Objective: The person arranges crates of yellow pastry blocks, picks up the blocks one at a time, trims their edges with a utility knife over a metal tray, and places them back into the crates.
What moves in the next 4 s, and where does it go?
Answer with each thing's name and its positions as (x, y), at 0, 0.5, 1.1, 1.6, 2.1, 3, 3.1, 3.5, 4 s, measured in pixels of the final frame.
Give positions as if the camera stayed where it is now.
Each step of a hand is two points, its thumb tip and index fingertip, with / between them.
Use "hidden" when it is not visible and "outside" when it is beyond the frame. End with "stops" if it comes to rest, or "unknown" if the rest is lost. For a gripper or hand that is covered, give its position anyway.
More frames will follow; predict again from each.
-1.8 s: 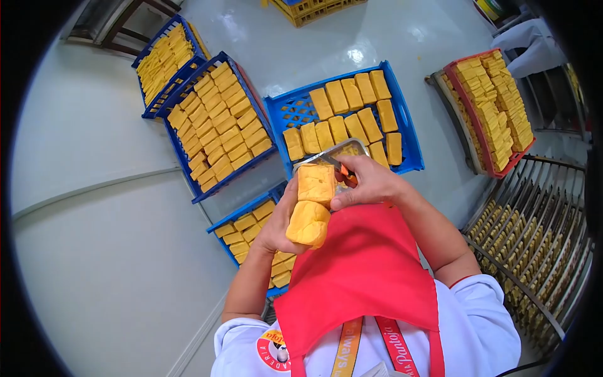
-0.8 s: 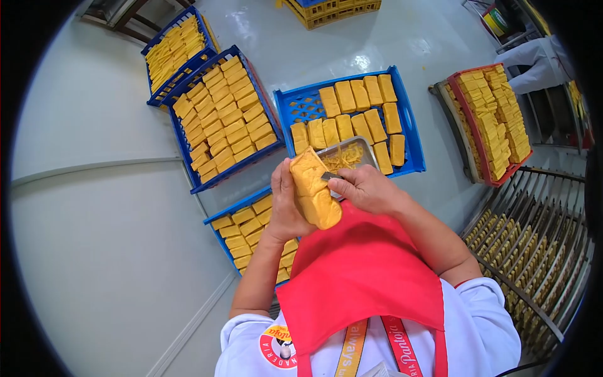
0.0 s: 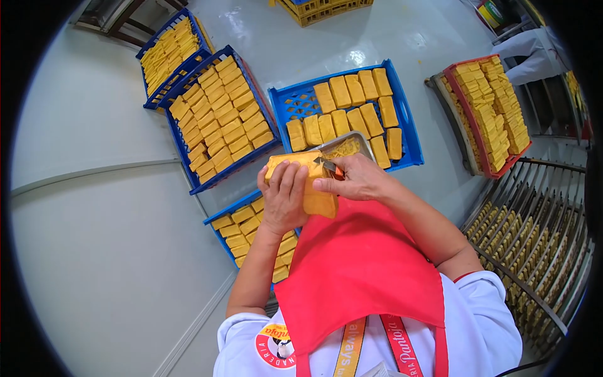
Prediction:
yellow pastry block: (300, 167) (308, 167) (320, 171) (319, 166) (316, 169) (311, 165) stops
yellow pastry block: (319, 199) (324, 201) (322, 204) (320, 197) (305, 199) (324, 198) stops
orange utility knife: (335, 170) (341, 169) (350, 165) (346, 172) (339, 164) (342, 171) (341, 170) (337, 168) (332, 166)
left hand: (313, 196)/(304, 167) (316, 201)/(313, 159) (310, 213)/(320, 157) (308, 212)/(318, 151) (299, 220)/(307, 159) (324, 198)/(303, 156) (325, 196)/(305, 158) (325, 197)/(293, 156) (324, 198)/(301, 158)
right hand: (314, 188)/(336, 181) (323, 173)/(346, 180) (333, 192)/(353, 171) (331, 179)/(350, 180) (336, 158)/(338, 170) (334, 161)/(335, 172) (329, 165)/(334, 185) (336, 161)/(350, 176) (332, 166)/(337, 183)

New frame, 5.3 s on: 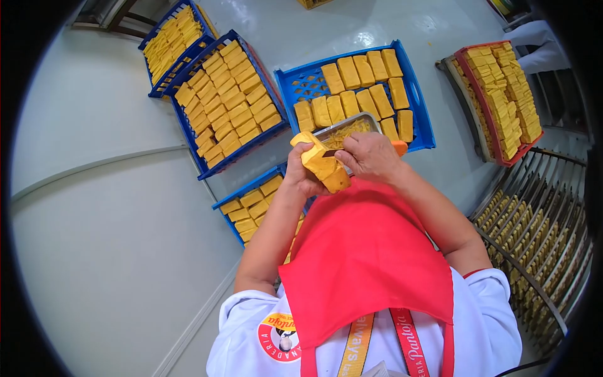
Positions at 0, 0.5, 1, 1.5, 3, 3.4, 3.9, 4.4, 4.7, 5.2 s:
yellow pastry block: (312, 154) (315, 151) (305, 134) (305, 128) (309, 137) (303, 135) (303, 141) stops
yellow pastry block: (334, 178) (336, 177) (331, 149) (330, 136) (333, 154) (332, 138) (334, 136) (335, 136) (334, 133) (337, 141)
orange utility knife: (363, 151) (364, 144) (346, 133) (363, 150) (374, 144) (368, 141) (359, 139) (359, 139) (357, 146) (378, 144)
left hand: (310, 140)/(335, 147) (314, 138)/(339, 146) (307, 129)/(317, 127) (308, 123)/(311, 125) (301, 124)/(333, 123) (291, 127)/(321, 116) (288, 137)/(312, 119) (285, 140)/(307, 121) (284, 140)/(304, 121) (295, 141)/(307, 124)
right hand: (339, 155)/(351, 152) (334, 157)/(350, 149) (324, 156)/(351, 140) (324, 150)/(348, 151) (346, 174)/(365, 152) (337, 161)/(359, 140) (335, 153)/(356, 139) (336, 151)/(360, 139) (335, 155)/(356, 148) (338, 161)/(363, 139)

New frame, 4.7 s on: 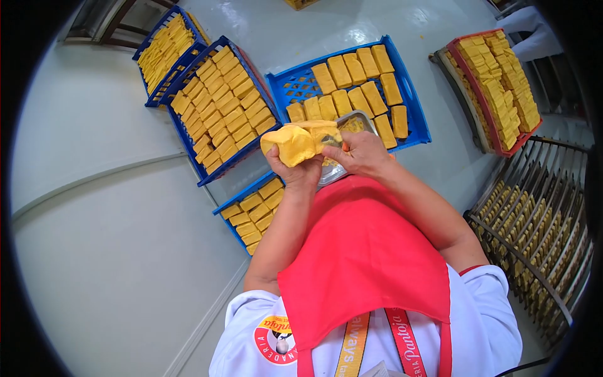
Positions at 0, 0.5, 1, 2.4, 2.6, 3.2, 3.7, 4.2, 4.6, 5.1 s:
yellow pastry block: (287, 145) (291, 146) (276, 133) (303, 145) (311, 162) hidden hidden hidden hidden (320, 170)
yellow pastry block: (321, 135) (324, 143) (309, 149) (338, 134) (323, 143) (325, 156) (329, 156) (322, 151) (317, 143) (313, 140)
orange utility knife: (345, 146) (366, 143) (371, 149) (367, 165) (358, 171) (350, 126) (346, 127) (339, 127) (335, 143) (328, 153)
left hand: (271, 145)/(290, 124) (282, 145)/(294, 127) (297, 141)/(258, 125) (306, 140)/(306, 129) (323, 135)/(325, 134) (323, 143)/(314, 136) (328, 143)/(327, 138) (320, 138)/(325, 139) (317, 134)/(324, 138) (311, 129)/(323, 133)
right hand: (322, 157)/(345, 148) (326, 162)/(351, 138) (337, 156)/(360, 147) (344, 129)/(334, 118) (332, 136)/(328, 130) (338, 122)/(341, 130) (343, 126)/(347, 137) (339, 126)/(344, 134) (333, 140)/(339, 148) (324, 159)/(341, 165)

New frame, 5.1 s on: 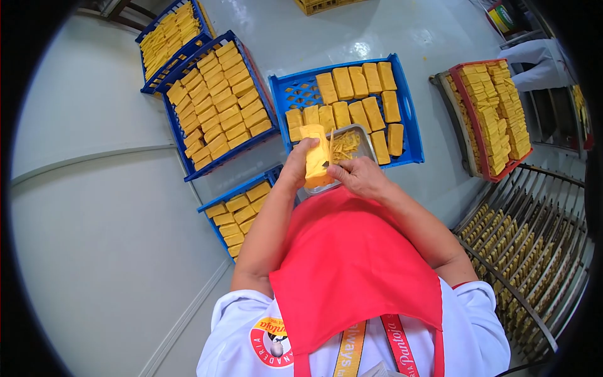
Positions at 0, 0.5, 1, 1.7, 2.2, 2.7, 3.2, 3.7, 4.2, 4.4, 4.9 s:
yellow pastry block: (318, 181) (321, 183) (324, 177) (321, 173) (283, 178) (330, 191) (341, 199) (334, 189) (327, 184) (332, 185) (329, 177)
yellow pastry block: (316, 151) (315, 159) (312, 154) (305, 153) (317, 167) (319, 161) (338, 164) hidden hidden hidden (333, 205)
orange utility knife: (331, 166) (348, 170) (358, 163) (354, 161) (362, 151) (353, 175) (377, 188) (349, 153) (346, 146) (348, 149) (345, 177)
left hand: (315, 140)/(325, 144) (306, 144)/(325, 153) (295, 144)/(319, 144) (290, 146)/(312, 141) (288, 167)/(313, 153) (324, 190)/(317, 169) (336, 184)/(351, 171) (331, 189)/(333, 171) (319, 175)/(325, 171) (325, 175)/(329, 172) (325, 169)/(332, 171)
right hand: (327, 172)/(341, 178) (335, 146)/(349, 175) (332, 153)/(343, 161) (343, 150)/(352, 166) (355, 148)/(365, 157) (345, 198)/(342, 174) (368, 192)/(347, 178) (353, 155)/(350, 159) (347, 147)/(346, 155) (349, 149)/(348, 157) (348, 176)/(347, 181)

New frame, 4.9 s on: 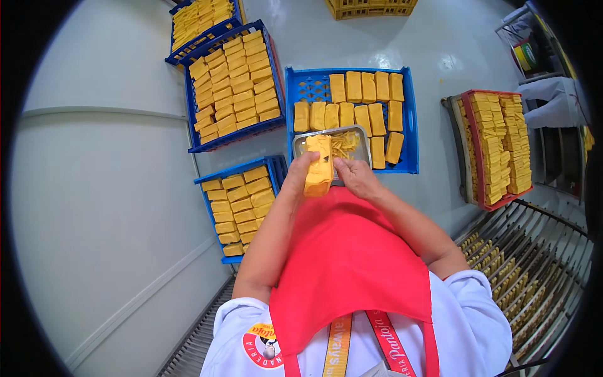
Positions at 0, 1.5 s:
yellow pastry block: (318, 160) (295, 105)
yellow pastry block: (318, 188) (311, 113)
orange utility knife: (333, 162) (350, 193)
left hand: (315, 151)/(323, 156) (313, 112)/(298, 109)
right hand: (335, 160)/(334, 168) (345, 166)/(338, 182)

